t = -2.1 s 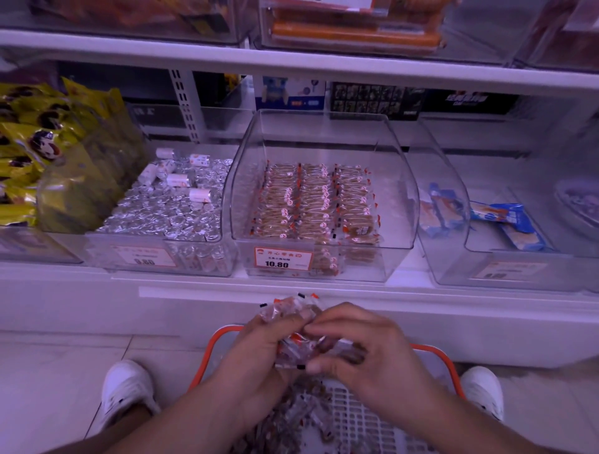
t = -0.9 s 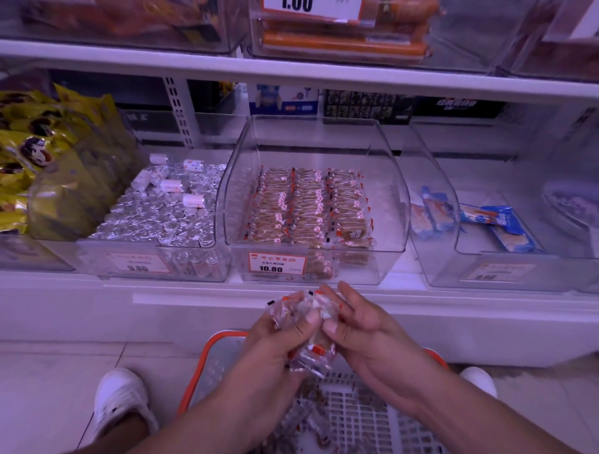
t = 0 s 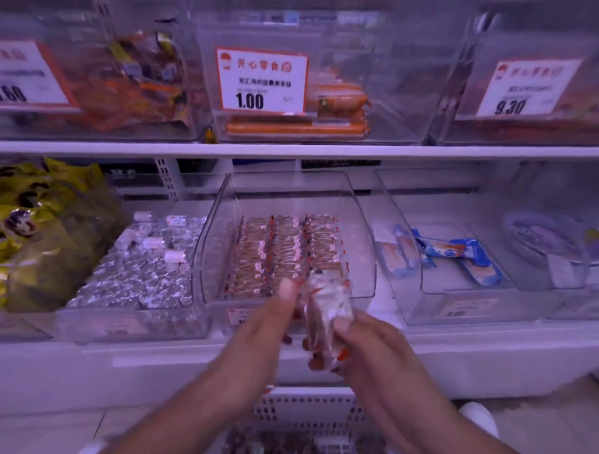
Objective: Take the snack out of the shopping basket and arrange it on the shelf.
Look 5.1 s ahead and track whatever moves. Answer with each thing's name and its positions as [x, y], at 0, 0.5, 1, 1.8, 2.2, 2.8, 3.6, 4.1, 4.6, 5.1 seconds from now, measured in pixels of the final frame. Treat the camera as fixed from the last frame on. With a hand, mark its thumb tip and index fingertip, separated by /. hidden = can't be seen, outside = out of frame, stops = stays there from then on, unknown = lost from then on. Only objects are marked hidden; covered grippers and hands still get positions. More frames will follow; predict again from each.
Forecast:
bunch of clear-wrapped brown snacks: [326, 316] [375, 264] [333, 270] [340, 286] [339, 284] [340, 281] [333, 281] stops
left hand: [295, 270]/[322, 292] [336, 293]/[335, 270] [304, 254]/[313, 252] [335, 299]/[339, 284] [343, 300]/[340, 274] [336, 290]/[328, 294] [325, 275]/[336, 275] [323, 285]/[335, 283] [317, 278]/[324, 277] [322, 289]/[324, 284]
right hand: [332, 332]/[308, 318] [376, 286]/[368, 249] [334, 291]/[320, 251] [375, 241]/[361, 234] [418, 277]/[401, 270] [411, 276]/[395, 271] [407, 277]/[390, 277] [403, 281]/[389, 281] [393, 285]/[379, 286] [392, 286]/[378, 287]

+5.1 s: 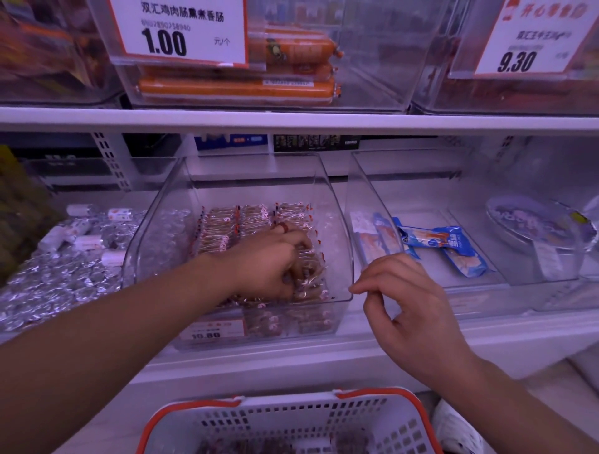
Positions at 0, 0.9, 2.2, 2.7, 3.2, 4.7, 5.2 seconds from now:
left hand: [293, 289]/[296, 284] [313, 292]/[313, 281] outside outside/[221, 437] outside/[237, 453] [145, 441]/[196, 402] [31, 315]/[135, 321]
right hand: [372, 287]/[356, 289] [375, 286]/[357, 290] outside outside outside/[272, 450] outside/[133, 401] [157, 364]/[162, 290]

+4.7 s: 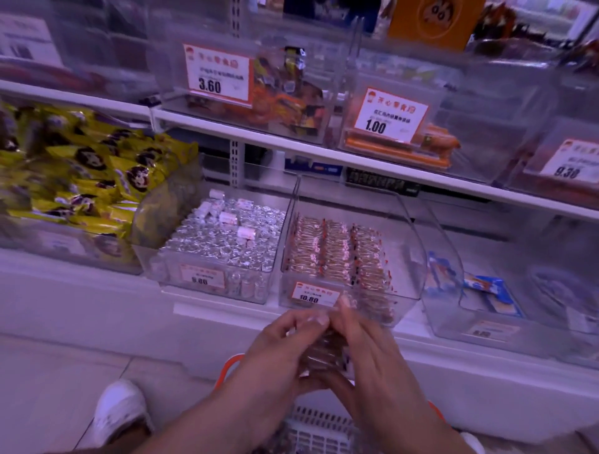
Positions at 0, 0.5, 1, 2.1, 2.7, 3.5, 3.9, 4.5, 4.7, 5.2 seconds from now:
bunch of clear-wrapped brown snacks: [323, 348] [311, 278] [310, 216] stops
bunch of clear-wrapped brown snacks: hidden hidden hidden hidden hidden hidden outside [292, 436] [314, 431] [329, 428]
left hand: [331, 320]/[337, 321] [283, 243]/[312, 265] [291, 252]/[284, 219] [290, 253]/[284, 219] [271, 267]/[281, 247] [229, 430]/[236, 415] [226, 440]/[236, 424] [262, 399]/[260, 397] [316, 380]/[311, 380] [311, 411]/[314, 409]
right hand: [312, 362]/[336, 295] [314, 294]/[316, 254] [306, 220]/[312, 214] [312, 223]/[317, 212] [342, 208]/[341, 195] outside/[261, 439] outside [288, 438]/[291, 442] [304, 424]/[302, 424] [329, 406]/[328, 396]

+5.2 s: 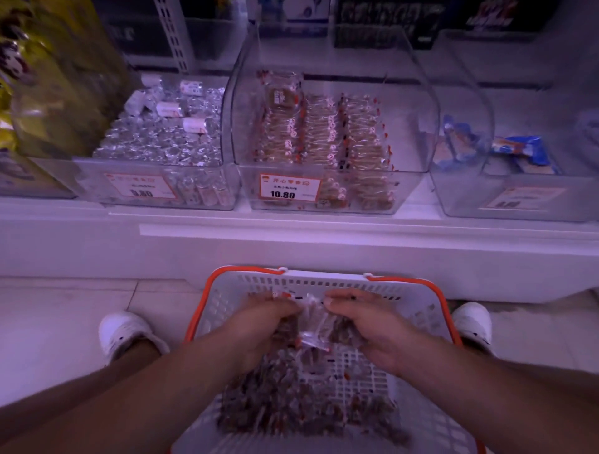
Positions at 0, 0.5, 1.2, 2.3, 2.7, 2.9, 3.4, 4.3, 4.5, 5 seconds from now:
bunch of clear-wrapped brown snacks: [323, 324] [317, 327] [303, 292] [313, 267] [317, 249] [298, 276] [320, 248] [300, 255] [277, 263] [274, 267]
small bunch of clear-wrapped brown snacks: hidden [246, 322] [270, 280] [256, 284] [270, 301] [263, 298] [260, 268] [259, 269] [246, 260] [249, 256]
left hand: [303, 311]/[305, 309] [239, 324]/[242, 327] [308, 272]/[305, 269] [268, 277]/[269, 256] [279, 300]/[293, 280] [276, 241]/[298, 266] [273, 245]/[268, 231] [266, 247]/[263, 238] [259, 246]/[259, 236] [277, 252]/[264, 235]
right hand: [322, 304]/[320, 295] [313, 305]/[316, 297] [301, 264]/[311, 256] [314, 251]/[320, 238] [320, 237]/[336, 225] [289, 275]/[297, 257] [303, 250]/[317, 236] [315, 239]/[305, 236] [289, 262]/[288, 266] [333, 277]/[300, 247]

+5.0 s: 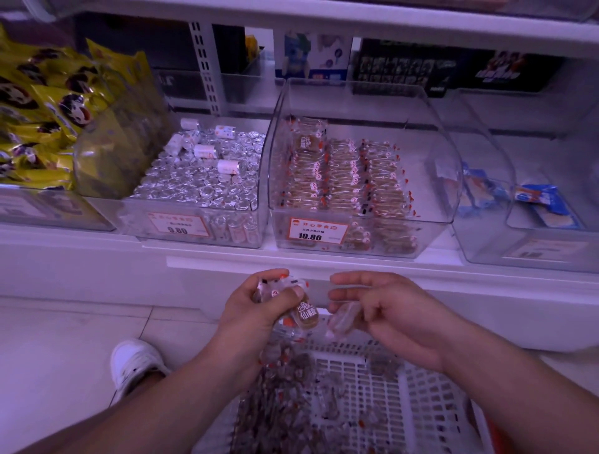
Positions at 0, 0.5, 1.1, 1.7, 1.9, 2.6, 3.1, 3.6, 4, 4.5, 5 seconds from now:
bunch of clear-wrapped brown snacks: [301, 309] [325, 320] [320, 303] [326, 293] [325, 292] [371, 189] [311, 136] stops
small bunch of clear-wrapped brown snacks: [277, 298] [291, 308] [292, 297] [286, 297] [293, 294] [248, 221] [226, 179] [237, 180] [235, 177] [250, 205] [236, 200]
left hand: [305, 296]/[291, 276] [322, 309]/[309, 285] [307, 308]/[306, 262] [300, 311]/[291, 264] [315, 310]/[312, 261] [264, 214]/[258, 181] [240, 169]/[231, 141] [250, 173]/[242, 144] [246, 170]/[239, 142] [248, 176]/[245, 160] [261, 182]/[240, 165]
right hand: [359, 323]/[326, 290] [330, 294]/[324, 270] [329, 292]/[295, 285] [335, 279]/[311, 277] [332, 279]/[305, 279] [367, 176]/[349, 184] [302, 163]/[300, 126] [299, 161]/[295, 126] [306, 150]/[308, 101] [283, 206]/[263, 193] [244, 210]/[232, 191]

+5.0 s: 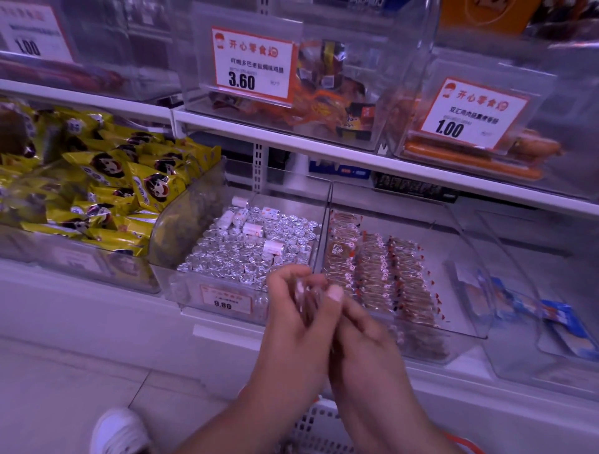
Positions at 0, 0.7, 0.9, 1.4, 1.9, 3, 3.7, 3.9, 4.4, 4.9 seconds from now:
small bunch of clear-wrapped brown snacks: [311, 301] [360, 254] [343, 257] [341, 256] [340, 262] stops
bunch of clear-wrapped brown snacks: hidden hidden hidden hidden hidden [266, 446] [318, 433] [373, 432] [375, 388] [391, 387]
left hand: [340, 292]/[316, 270] [311, 257]/[304, 226] [334, 287]/[321, 253] [319, 300]/[326, 285] [319, 310]/[333, 302] outside [310, 389]/[319, 412] [370, 384]/[402, 417] [377, 374]/[367, 356] [400, 388]/[386, 346]
right hand: [314, 310]/[302, 288] [356, 268]/[359, 244] [345, 267]/[340, 241] [341, 260]/[340, 231] [400, 255]/[395, 227] [256, 433]/[278, 441] [328, 423]/[312, 415] [383, 421]/[367, 397] [395, 375]/[388, 341] [409, 378]/[394, 359]

